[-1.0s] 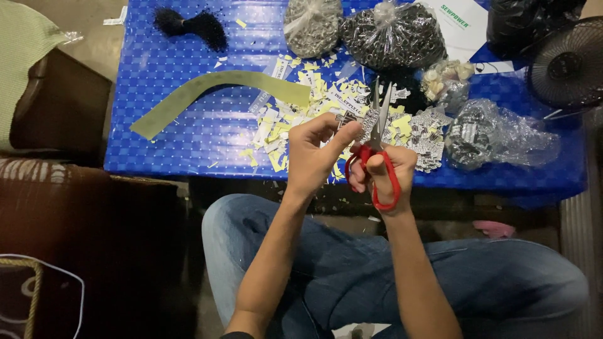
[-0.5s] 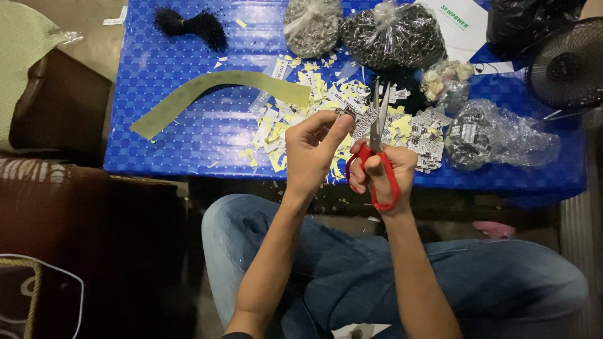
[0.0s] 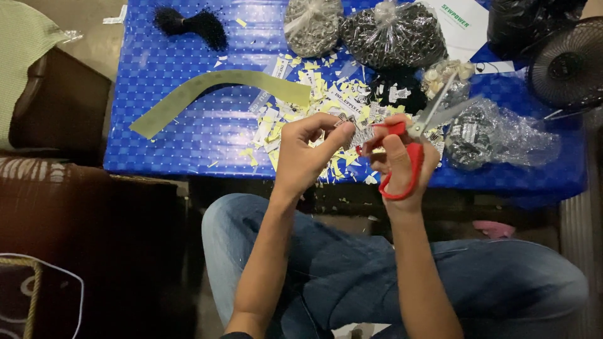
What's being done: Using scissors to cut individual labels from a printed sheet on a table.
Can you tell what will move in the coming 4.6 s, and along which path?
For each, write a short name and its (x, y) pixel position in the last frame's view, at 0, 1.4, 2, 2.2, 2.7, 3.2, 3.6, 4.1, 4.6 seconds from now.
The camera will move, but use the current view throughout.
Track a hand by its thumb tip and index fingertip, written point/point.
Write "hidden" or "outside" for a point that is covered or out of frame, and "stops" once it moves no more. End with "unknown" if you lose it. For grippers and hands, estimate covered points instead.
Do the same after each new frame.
red-handled scissors: (411, 137) (416, 132) (411, 131) (408, 131) (382, 126) (372, 129) (431, 127) (445, 139) (414, 131)
small black-and-white printed label piece: (358, 132) (373, 120) (372, 118) (370, 118) (346, 121) hidden hidden hidden hidden
left hand: (354, 128)/(352, 130) (358, 122)/(362, 122) (357, 121)/(359, 124) (357, 120)/(357, 123) (333, 115)/(335, 122) (343, 126)/(344, 132) (297, 116)/(307, 128) (301, 125)/(301, 123) (328, 137)/(324, 125)
right hand: (396, 132)/(382, 122) (387, 132)/(394, 117) (382, 135)/(386, 118) (381, 132)/(385, 118) (361, 127)/(368, 118) (355, 134)/(361, 123) (413, 125)/(427, 115) (436, 130)/(442, 133) (398, 127)/(402, 126)

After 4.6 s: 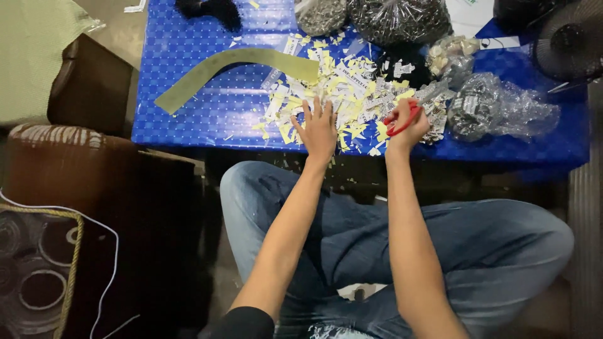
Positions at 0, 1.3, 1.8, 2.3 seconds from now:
left hand: (333, 114)/(330, 102) (343, 123)/(317, 101) (340, 116)/(321, 91) (342, 116)/(334, 106)
right hand: (400, 102)/(404, 101) (408, 106)/(421, 101) stops

